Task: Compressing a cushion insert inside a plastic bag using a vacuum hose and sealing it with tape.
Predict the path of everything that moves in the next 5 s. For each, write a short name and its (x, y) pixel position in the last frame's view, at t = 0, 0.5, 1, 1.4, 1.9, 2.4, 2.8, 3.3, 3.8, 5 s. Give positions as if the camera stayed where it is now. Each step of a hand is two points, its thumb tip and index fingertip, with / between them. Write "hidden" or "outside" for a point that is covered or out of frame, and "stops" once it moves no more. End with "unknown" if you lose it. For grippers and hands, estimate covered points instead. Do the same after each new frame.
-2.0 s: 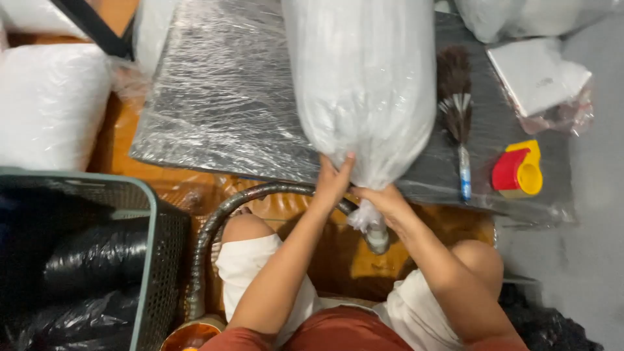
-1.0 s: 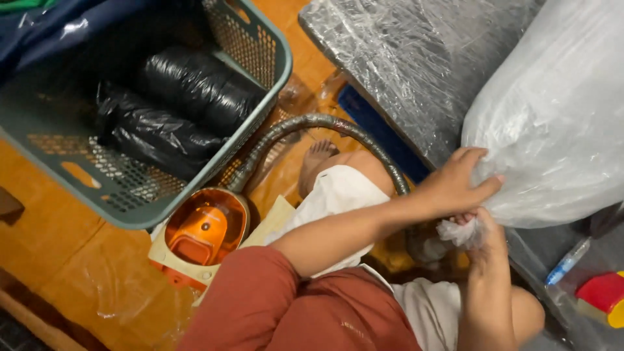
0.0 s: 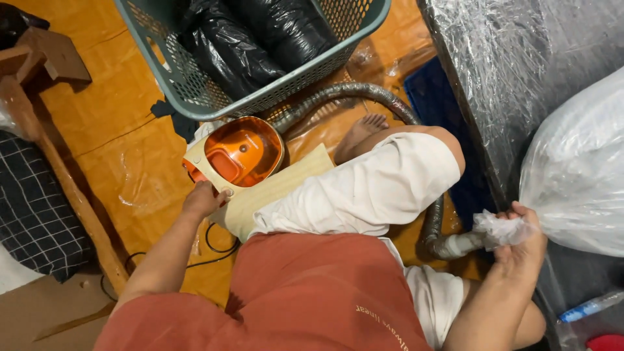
white cushion insert in clear plastic bag: (580, 171) outside outside outside outside outside outside outside outside outside
gray ribbed vacuum hose: (380, 95) (403, 100) (454, 107) (473, 118) (493, 106) (492, 102) (491, 102) (489, 100) (495, 100) (487, 99)
left hand: (228, 192)/(213, 197) (233, 199)/(220, 204) (328, 102)/(314, 101) outside outside outside outside outside outside outside
right hand: (520, 208)/(518, 207) (515, 200)/(510, 198) (521, 211)/(518, 209) (496, 205)/(495, 208) (495, 215)/(492, 212) (500, 215)/(498, 211) (501, 214)/(498, 210) (496, 212)/(493, 210) (501, 212)/(494, 211) (494, 213)/(490, 210)

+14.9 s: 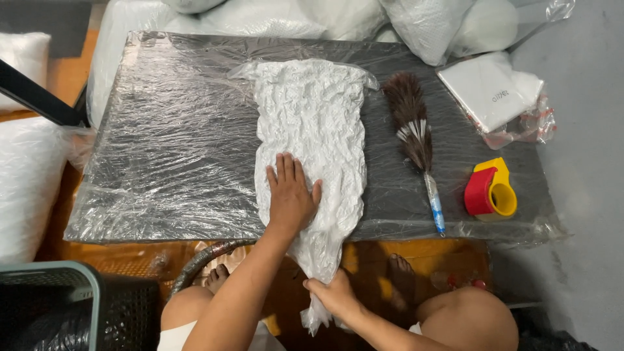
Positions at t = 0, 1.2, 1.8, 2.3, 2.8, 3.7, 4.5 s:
gray ribbed vacuum hose: (205, 255) (209, 253) (209, 253) (212, 254) (201, 268) (207, 253) (206, 248)
left hand: (320, 181)/(294, 160) (320, 181)/(295, 161) (319, 183)/(294, 162) (316, 176)/(297, 165) (333, 116)/(308, 83) (339, 92)/(308, 99) (345, 85)/(321, 81)
right hand: (312, 284)/(311, 286) (316, 281)/(314, 278) (314, 283)/(314, 278) (312, 285)/(311, 279) (306, 288)/(309, 273) (304, 288)/(303, 273) (303, 286)/(299, 277)

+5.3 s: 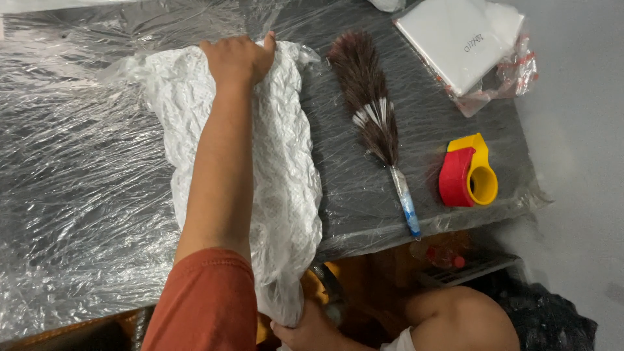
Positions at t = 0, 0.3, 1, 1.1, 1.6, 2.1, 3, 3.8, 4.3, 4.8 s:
white cushion insert in clear plastic bag: (252, 161) (250, 157) (251, 165) (253, 163) (253, 165) (253, 169) (253, 173) (260, 184) (260, 180) (257, 179)
gray ribbed vacuum hose: (142, 320) (143, 322) (329, 280) (333, 280) (329, 280) (331, 280) (191, 312) (200, 320) (205, 304) (196, 309)
left hand: (268, 33)/(245, 58) (265, 28)/(240, 48) (216, 48)/(193, 64) (213, 46)/(191, 64) (185, 42)/(170, 43) (216, 130)/(174, 144) (331, 197)/(305, 152) (339, 186)/(312, 159) (345, 242)/(305, 197) (290, 241)/(266, 205)
right hand: (278, 326)/(272, 306) (279, 330)/(276, 310) (281, 326)/(279, 306) (284, 326)/(280, 306) (280, 324)/(276, 307) (281, 320)/(278, 308) (287, 322)/(290, 314) (279, 329)/(290, 296) (274, 311)/(286, 286) (281, 315)/(290, 295)

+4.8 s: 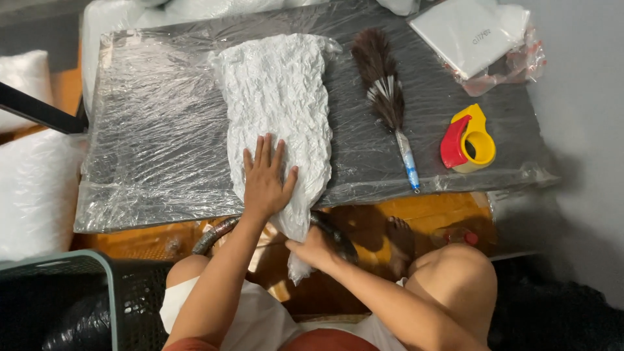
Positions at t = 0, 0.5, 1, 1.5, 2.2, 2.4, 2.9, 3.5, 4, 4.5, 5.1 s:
white cushion insert in clear plastic bag: (279, 125) (275, 121) (273, 125) (273, 127) (271, 125) (271, 121) (273, 113) (273, 117) (270, 120) (279, 122) (281, 121)
gray ribbed vacuum hose: (224, 227) (217, 225) (204, 233) (206, 236) (207, 233) (211, 232) (210, 232) (216, 228) (218, 235) (228, 246) (235, 246)
left hand: (296, 168)/(282, 142) (292, 165)/(281, 139) (247, 151)/(218, 155) (240, 150)/(242, 163) (254, 156)/(248, 159) (260, 156)/(247, 153) (246, 145)/(239, 155) (286, 218)/(295, 212) (304, 228)/(307, 224) (266, 247)/(300, 232) (280, 265)/(300, 256)
right hand: (288, 246)/(300, 239) (284, 244)/(296, 238) (280, 246)/(292, 238) (285, 244)/(291, 239) (285, 240)/(292, 237) (284, 241)/(293, 236) (286, 232)/(291, 228) (282, 226)/(289, 218) (275, 225)/(276, 226) (278, 218)/(278, 221) (273, 200)/(270, 208)

